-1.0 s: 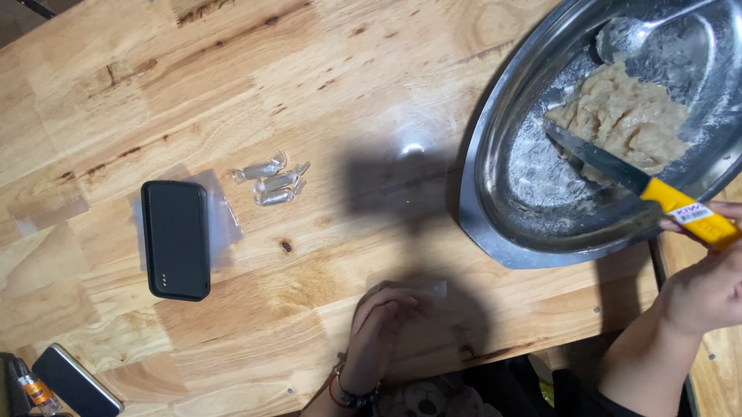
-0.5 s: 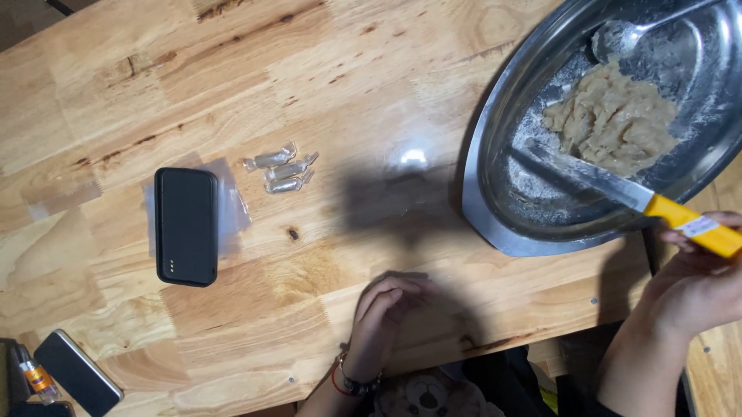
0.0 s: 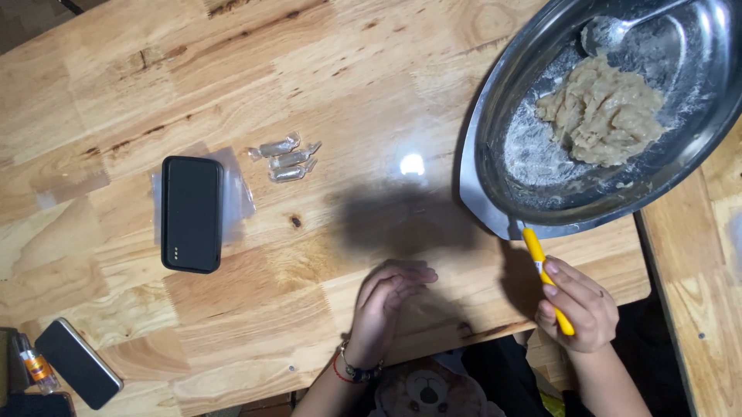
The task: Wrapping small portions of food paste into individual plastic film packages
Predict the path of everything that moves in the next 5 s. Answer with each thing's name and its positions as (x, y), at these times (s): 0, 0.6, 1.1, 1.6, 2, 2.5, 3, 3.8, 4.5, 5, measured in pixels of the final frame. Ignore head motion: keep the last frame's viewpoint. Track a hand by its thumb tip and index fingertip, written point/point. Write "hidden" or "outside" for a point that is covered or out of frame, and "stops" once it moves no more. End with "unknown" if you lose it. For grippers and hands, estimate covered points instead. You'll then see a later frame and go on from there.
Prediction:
yellow-handled knife: (529, 235) (547, 256) (576, 257) (645, 222) (629, 183) (691, 204) (677, 252) (652, 250) (612, 251) (642, 293)
clear plastic film sheet: (420, 280) (421, 289) (421, 289) (417, 286) (423, 279) (442, 242) (455, 245) (459, 252) (453, 255) (455, 261)
left hand: (403, 277)/(423, 271) (399, 284)/(419, 290) (397, 282)/(415, 285) (397, 282)/(413, 284) (399, 270)/(420, 267) (431, 207)/(442, 202) (440, 218)/(448, 226) (447, 224)/(460, 234) (445, 230)/(460, 234) (446, 237)/(462, 242)
right hand: (542, 305)/(550, 289) (592, 338)/(591, 311) (651, 333)/(640, 304) outside/(712, 243) (655, 264)/(653, 229) outside outside/(692, 344) (708, 363)/(661, 338) (669, 352)/(640, 328) outside/(700, 385)

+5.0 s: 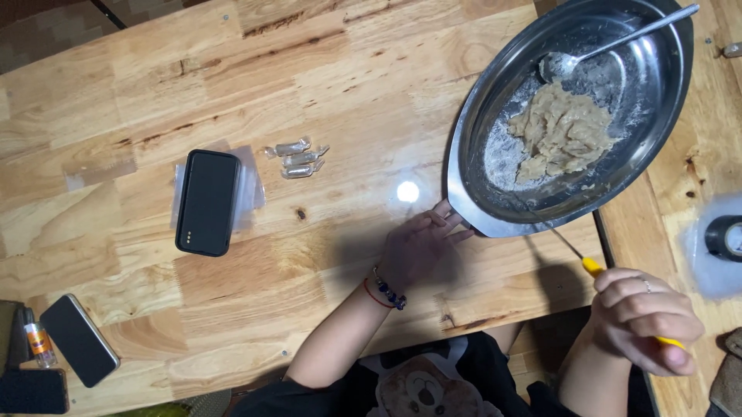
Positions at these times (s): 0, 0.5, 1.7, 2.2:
yellow-handled knife: (588, 264) (584, 207) (585, 239) (595, 230)
small piece of beige paste: (530, 170) (528, 169) (516, 190) (514, 192)
right hand: (668, 349)/(633, 339) (631, 271)/(620, 273) (649, 312)/(625, 308) (679, 284)/(652, 282)

